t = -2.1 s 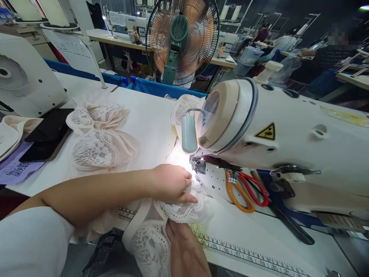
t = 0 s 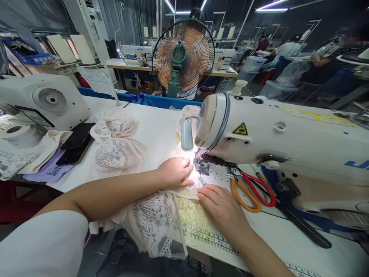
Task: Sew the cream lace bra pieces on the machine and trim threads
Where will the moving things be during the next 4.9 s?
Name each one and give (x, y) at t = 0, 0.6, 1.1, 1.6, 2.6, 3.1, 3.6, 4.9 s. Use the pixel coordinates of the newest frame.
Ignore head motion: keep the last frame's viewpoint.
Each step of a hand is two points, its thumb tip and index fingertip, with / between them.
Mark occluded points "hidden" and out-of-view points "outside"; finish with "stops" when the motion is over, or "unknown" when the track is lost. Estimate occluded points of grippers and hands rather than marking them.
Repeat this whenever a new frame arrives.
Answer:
cream lace bra piece: (168, 194) (170, 192) (168, 186) (170, 178) (168, 173) (176, 182) (178, 181) (181, 168)
left hand: (193, 185)/(190, 169) (189, 191)/(192, 187) (190, 180)/(190, 183) (190, 171)/(189, 174) (184, 177)/(179, 177) (182, 169)/(188, 165) (189, 167)/(185, 170) (176, 192)/(182, 162)
right hand: (204, 198)/(196, 196) (203, 192)/(196, 193) (203, 193)/(194, 188) (205, 196)/(195, 190) (209, 202)/(201, 189) (187, 194)/(186, 204) (188, 195)/(189, 208) (200, 195)/(193, 184)

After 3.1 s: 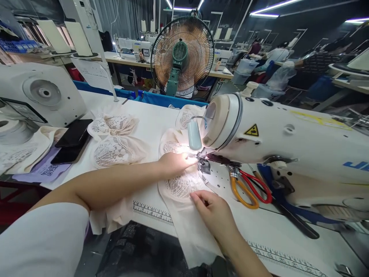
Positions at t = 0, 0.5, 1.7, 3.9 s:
cream lace bra piece: (180, 181) (181, 179) (187, 165) (191, 142)
left hand: (184, 168)/(191, 164) (191, 166)/(187, 169) (180, 191)/(184, 161) (193, 165)/(196, 163)
right hand: (192, 193)/(190, 203) (193, 194)/(194, 207) (204, 193)/(196, 183) (207, 194)/(197, 183)

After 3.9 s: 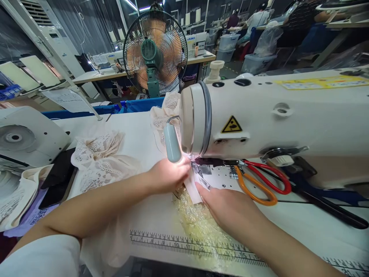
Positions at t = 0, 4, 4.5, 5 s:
cream lace bra piece: (176, 150) (162, 135) stops
cream lace bra piece: (103, 165) (175, 232) (184, 251) (170, 228)
left hand: (187, 174)/(191, 169) outside outside (164, 236)/(167, 222)

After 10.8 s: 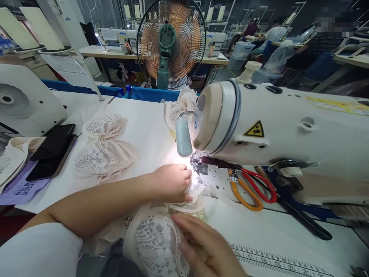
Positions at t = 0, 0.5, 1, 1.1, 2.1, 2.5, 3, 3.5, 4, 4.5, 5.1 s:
cream lace bra piece: (167, 212) (170, 209) (166, 200) (165, 197) (167, 190) (168, 184) (168, 179) (166, 179) (171, 184) (173, 183) (175, 178)
right hand: (186, 236)/(177, 211) (212, 200)/(204, 205) (199, 197)/(192, 198) (197, 196)/(191, 196) (191, 196)/(185, 185) (193, 198)/(187, 186) (207, 213)/(193, 197) (205, 203)/(213, 179) (188, 198)/(192, 212) (192, 193)/(193, 204) (200, 196)/(193, 192)

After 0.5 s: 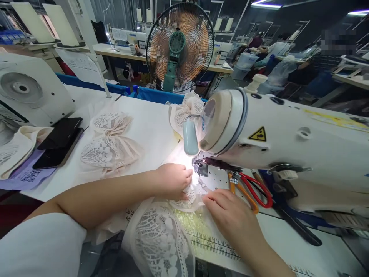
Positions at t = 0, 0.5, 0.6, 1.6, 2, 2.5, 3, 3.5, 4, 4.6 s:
cream lace bra piece: (170, 206) (167, 198) (166, 195) (168, 188) (169, 183) (170, 178) (169, 177) (173, 183) (174, 182) (177, 177)
right hand: (212, 200)/(204, 204) (199, 197)/(192, 197) (198, 195)/(191, 195) (192, 195)/(186, 185) (193, 197)/(187, 186) (207, 212)/(194, 197) (205, 201)/(214, 179) (189, 196)/(192, 210) (193, 192)/(193, 203) (200, 196)/(193, 192)

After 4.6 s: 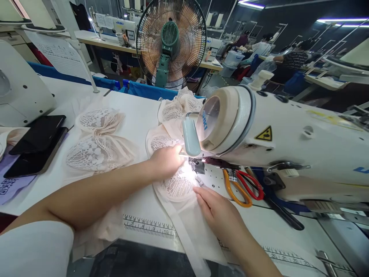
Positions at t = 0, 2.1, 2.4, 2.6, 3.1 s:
cream lace bra piece: (175, 177) (179, 156) (182, 149) (180, 150) (179, 141)
right hand: (199, 195)/(191, 191) (219, 215)/(191, 194) (211, 203)/(192, 191) (202, 198)/(194, 194) (201, 201)/(189, 168)

